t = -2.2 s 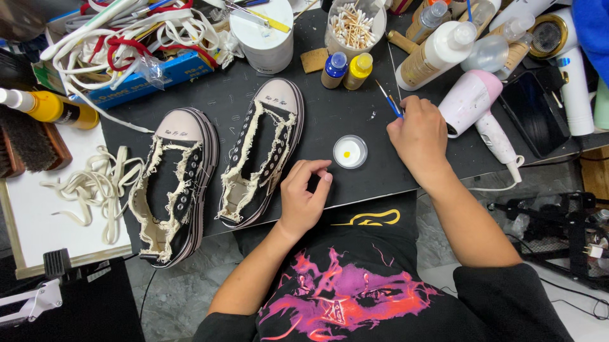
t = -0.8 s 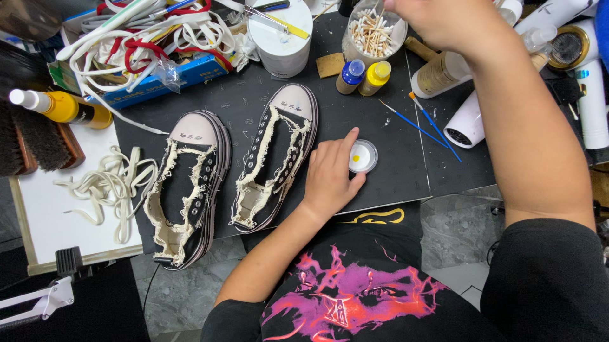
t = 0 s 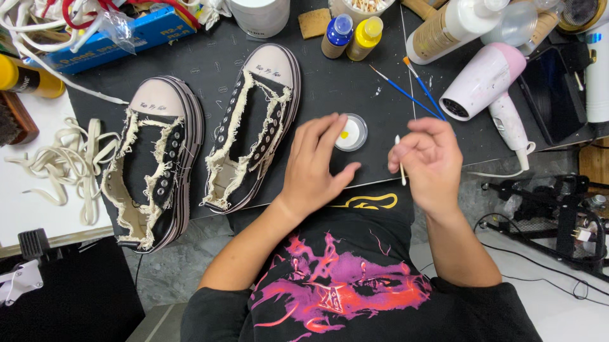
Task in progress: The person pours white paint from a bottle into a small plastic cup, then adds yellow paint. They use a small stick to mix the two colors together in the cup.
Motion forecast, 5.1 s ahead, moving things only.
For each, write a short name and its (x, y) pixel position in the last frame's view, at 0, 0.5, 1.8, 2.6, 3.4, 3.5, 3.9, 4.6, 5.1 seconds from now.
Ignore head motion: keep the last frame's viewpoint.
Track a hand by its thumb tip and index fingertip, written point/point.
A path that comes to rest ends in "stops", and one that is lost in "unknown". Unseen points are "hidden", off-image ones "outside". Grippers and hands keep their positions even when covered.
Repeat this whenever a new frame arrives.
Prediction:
wooden cotton swab: (401, 161) (366, 179) (346, 139) (358, 128) (353, 133) (363, 134) (350, 129) (343, 131) (344, 131)
left hand: (354, 167)/(345, 120) (345, 183)/(345, 173) (343, 151)/(323, 97) stops
right hand: (399, 153)/(403, 138) (378, 180)/(373, 175) (353, 135)/(351, 131) (364, 136)/(364, 131) (359, 137)/(365, 133) (360, 136)/(365, 132) (357, 137)/(366, 133) (353, 138)/(357, 131) (351, 137)/(357, 132)

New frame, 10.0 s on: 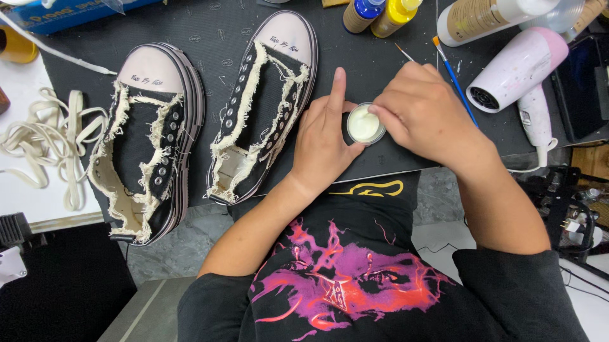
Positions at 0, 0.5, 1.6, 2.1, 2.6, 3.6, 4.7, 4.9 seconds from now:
wooden cotton swab: (368, 111) (361, 110) (376, 115) (375, 106) (367, 115) (375, 125) (373, 132) (387, 121)
left hand: (363, 141)/(338, 72) (362, 139)/(329, 69) (360, 140)/(334, 68) (361, 140)/(335, 69) (363, 142)/(343, 73) (364, 142)/(347, 72) stops
right hand: (375, 119)/(382, 115) (372, 116)/(381, 114) (377, 123)/(384, 120) (375, 120)/(383, 116) (375, 124)/(382, 120) (385, 126)/(392, 123) (376, 129)/(382, 123) (380, 127)/(386, 122)

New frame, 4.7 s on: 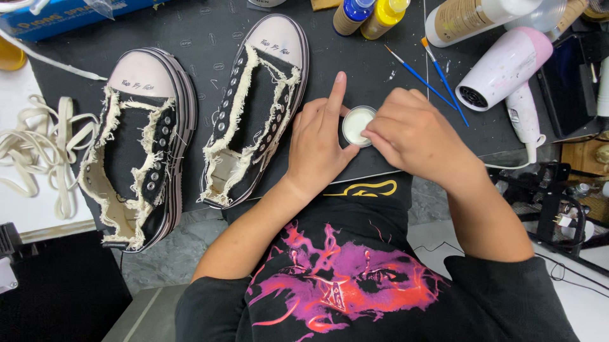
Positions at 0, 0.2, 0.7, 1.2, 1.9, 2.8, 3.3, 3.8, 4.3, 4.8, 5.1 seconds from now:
wooden cotton swab: (364, 134) (377, 123) (367, 117) (376, 133) (370, 141) (364, 134) (360, 121) (362, 138) (366, 121) (371, 137) (376, 131)
left hand: (356, 145)/(338, 77) (357, 147)/(340, 77) (357, 147)/(339, 78) (354, 150)/(343, 82) (357, 151)/(352, 120) stops
right hand: (366, 131)/(372, 125) (370, 128)/(376, 124) (370, 129)/(375, 124) (380, 133)/(387, 131) (378, 135)/(383, 133) (363, 128)/(370, 127) (363, 128)/(370, 125) (367, 134)/(373, 131) (369, 133)/(375, 130) (370, 139)/(379, 136) (371, 135)/(381, 132)

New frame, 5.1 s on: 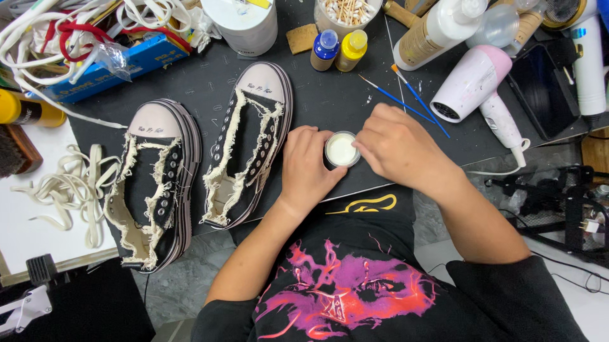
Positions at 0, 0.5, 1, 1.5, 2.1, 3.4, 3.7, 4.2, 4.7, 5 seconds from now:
wooden cotton swab: (353, 144) (335, 146) (348, 143) (346, 147) (341, 148) (351, 148) (358, 142) (366, 143) (348, 146) (344, 151)
left hand: (343, 165)/(332, 137) (343, 163)/(332, 135) (344, 161)/(332, 138) (344, 163)/(334, 121) (342, 165)/(334, 131) (341, 164)/(333, 133) (342, 164)/(329, 133) (341, 165)/(327, 130) stops
right hand: (350, 148)/(358, 145) (345, 150)/(349, 144) (350, 146)/(354, 140) (355, 146)/(358, 142) (349, 147)/(354, 143) (357, 142)/(361, 141) (366, 137)/(371, 136) (370, 139)/(375, 138) (352, 147)/(354, 144) (348, 149)/(351, 144)

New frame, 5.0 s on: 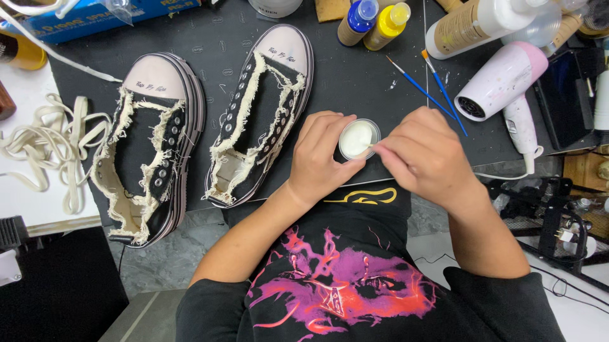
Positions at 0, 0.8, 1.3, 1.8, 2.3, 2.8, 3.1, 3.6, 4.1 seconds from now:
wooden cotton swab: (371, 146) (366, 133) (356, 136) (362, 139) (368, 128) (363, 131) (362, 131) (375, 133) (391, 136)
right hand: (375, 145)/(382, 140) (370, 138)/(378, 135) (364, 138)/(372, 134) (360, 137)/(369, 134) (369, 134)/(377, 133) (371, 137)/(380, 135) (369, 136)/(376, 134) (383, 133)/(381, 124) (398, 141)/(408, 120)

